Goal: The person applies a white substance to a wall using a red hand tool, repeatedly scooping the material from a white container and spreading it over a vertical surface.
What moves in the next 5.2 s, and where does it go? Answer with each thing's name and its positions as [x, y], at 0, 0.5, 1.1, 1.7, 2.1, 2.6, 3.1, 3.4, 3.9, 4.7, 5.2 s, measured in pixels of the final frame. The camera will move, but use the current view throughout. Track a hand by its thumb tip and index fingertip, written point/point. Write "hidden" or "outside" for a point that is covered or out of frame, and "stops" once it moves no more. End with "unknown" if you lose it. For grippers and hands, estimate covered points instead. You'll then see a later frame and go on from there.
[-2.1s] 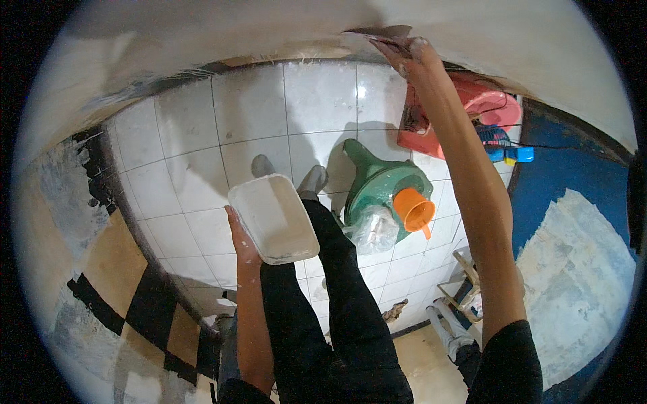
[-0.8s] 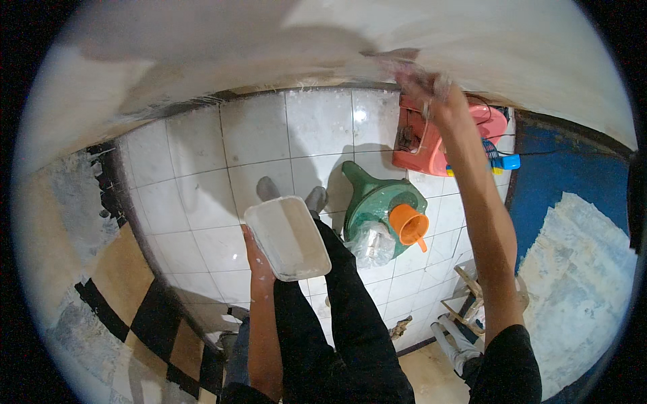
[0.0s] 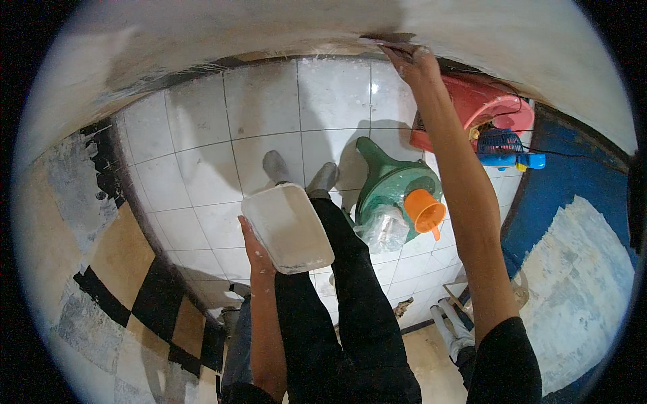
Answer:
white plastic container: [287, 228] [303, 214] [310, 210] [312, 209] [308, 210] [333, 197] [445, 175] [478, 176] [474, 159] [368, 104] [369, 148]
red putty scraper: [392, 44] [443, 71] [447, 64] [440, 47] [413, 66] [502, 115] [516, 220] [516, 198] [507, 186] [489, 107] [496, 87]
left hand: [240, 218]/[263, 202] [251, 205]/[271, 187] [268, 192]/[289, 179] [267, 191]/[287, 181] [266, 188]/[286, 177] [301, 163]/[320, 156] [441, 127]/[439, 132] [481, 137]/[476, 140] [475, 120]/[467, 124] [363, 72]/[357, 67] [366, 119]/[352, 100]
right hand: [412, 38]/[402, 30] [456, 59]/[442, 57] [470, 64]/[460, 56] [454, 46]/[446, 40] [432, 54]/[418, 48] [518, 144]/[512, 132] [518, 244]/[523, 229] [512, 219]/[519, 212] [509, 206]/[515, 197] [491, 123]/[491, 116] [499, 93]/[496, 88]

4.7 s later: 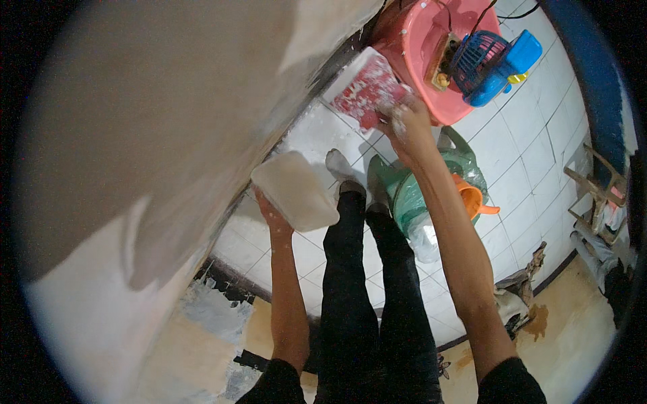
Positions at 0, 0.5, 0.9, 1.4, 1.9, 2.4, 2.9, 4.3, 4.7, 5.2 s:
white plastic container: [295, 192] [303, 236] [289, 255] [271, 281] [294, 275] [284, 284] [292, 284] [284, 285] [278, 294] [265, 316]
red putty scraper: [366, 91] [348, 62] [338, 75] [348, 65] [338, 94] [318, 108] [300, 118] [339, 99] [288, 130] [262, 137]
left hand: [261, 191]/[269, 172] [274, 235]/[273, 214] [274, 242]/[248, 227] [265, 258]/[240, 241] [282, 260]/[265, 240] [243, 270]/[249, 250] [253, 272]/[256, 253] [268, 274]/[248, 255] [256, 287]/[243, 265] [214, 291]/[247, 279]
right hand: [386, 103]/[382, 94] [358, 63]/[351, 61] [321, 92]/[325, 92] [334, 84]/[336, 85] [331, 100]/[329, 105] [315, 122]/[316, 126] [303, 131]/[305, 141] [332, 107]/[332, 109] [297, 140]/[295, 141] [262, 157]/[263, 155]

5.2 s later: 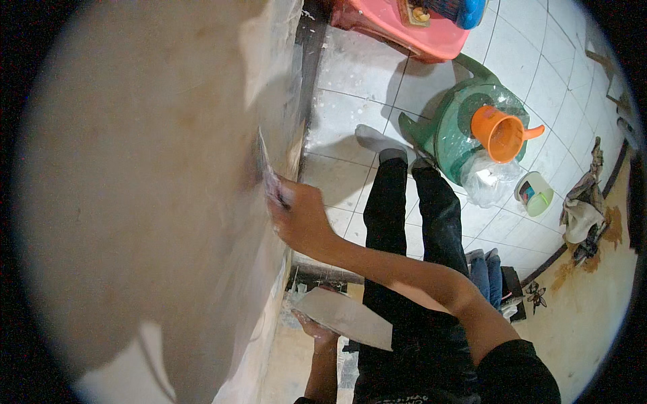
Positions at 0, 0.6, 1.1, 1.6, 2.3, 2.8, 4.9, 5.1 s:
white plastic container: [344, 317] [345, 325] [356, 324] [355, 327] [365, 315] [370, 313] [363, 320] [360, 326]
red putty scraper: [269, 174] [280, 202] [268, 202] [268, 186] [287, 171] [278, 162] [318, 141] [274, 164]
left hand: [292, 311]/[318, 290] [294, 320]/[320, 301] [333, 322]/[327, 300] [333, 324]/[322, 304] [337, 316]/[318, 299] [364, 308]/[336, 297] [349, 314]/[346, 292] [349, 321]/[355, 297]
right hand: [277, 192]/[278, 189] [294, 217]/[292, 214] [276, 221]/[279, 217] [273, 204]/[276, 203] [294, 176]/[301, 185] [286, 164]/[291, 161] [309, 151]/[315, 158] [277, 184]/[283, 181]

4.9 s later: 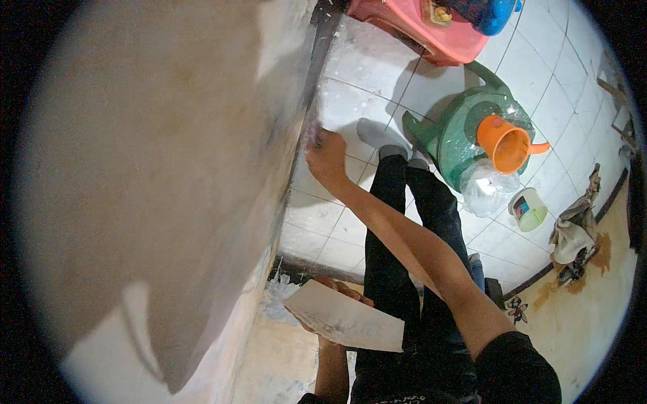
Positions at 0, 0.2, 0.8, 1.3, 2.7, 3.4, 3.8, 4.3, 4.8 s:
red putty scraper: [313, 129] [266, 148] [264, 178] [263, 161] [279, 163] [315, 98] [302, 87] [295, 124] [314, 124]
left hand: [332, 312]/[330, 288] [331, 318]/[339, 294] [322, 310]/[312, 291] [325, 313]/[332, 291] [312, 315]/[308, 298] [313, 306]/[303, 294] [311, 303]/[302, 291] [307, 308]/[308, 292] [299, 307]/[318, 295]
right hand: [303, 139]/[308, 146] [267, 169]/[273, 167] [275, 197]/[275, 193] [266, 186]/[264, 178] [295, 174]/[293, 170] [323, 113]/[322, 116] [304, 98]/[307, 96] [299, 142]/[295, 137] [326, 130]/[325, 123]

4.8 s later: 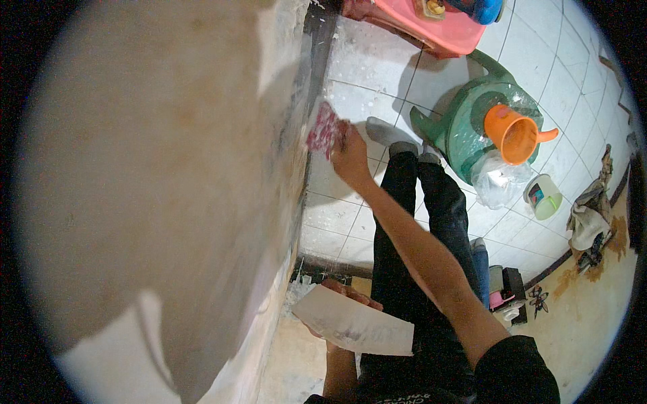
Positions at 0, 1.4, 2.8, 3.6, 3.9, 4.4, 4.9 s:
white plastic container: [355, 322] [360, 296] [367, 298] [436, 201] [475, 186] [472, 191] [441, 189]
red putty scraper: [323, 129] [316, 105] [331, 95] [581, 166] [530, 226] [484, 201] [484, 195]
left hand: [318, 308]/[336, 296] [319, 280]/[343, 269] [313, 277]/[335, 256] [357, 198]/[381, 160] [400, 178]/[432, 137] [401, 182]/[433, 146] [366, 188]/[403, 142]
right hand: [336, 135]/[335, 127] [317, 119]/[319, 120] [331, 109]/[330, 109] [603, 207]/[606, 178] [552, 252]/[560, 224] [515, 210]/[511, 193] [520, 210]/[514, 193]

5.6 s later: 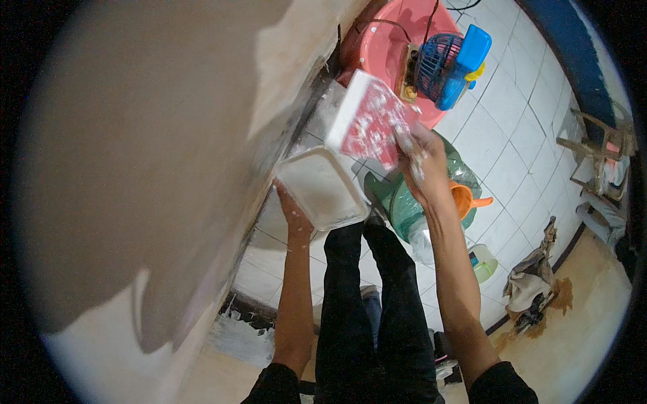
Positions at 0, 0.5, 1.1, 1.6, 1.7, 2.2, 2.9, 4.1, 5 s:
white plastic container: [321, 189] [307, 223] [301, 251] [305, 263] [307, 265] [309, 264] [299, 272] [302, 285] [300, 295]
red putty scraper: [370, 121] [313, 74] [310, 97] [311, 93] [312, 90] [330, 71] [320, 79] [294, 125] [319, 129]
left hand: [267, 188]/[289, 169] [265, 216]/[278, 204] [254, 244]/[273, 227] [258, 253]/[278, 238] [259, 254]/[281, 238] [263, 253]/[287, 237] [264, 273]/[269, 251] [284, 284]/[264, 260] [283, 293]/[257, 276]
right hand: [395, 135]/[389, 129] [304, 88]/[307, 86] [300, 114]/[304, 110] [312, 102]/[309, 100] [318, 102]/[311, 99] [336, 73]/[331, 74] [322, 93]/[319, 90] [295, 145]/[296, 136] [310, 139]/[309, 138]

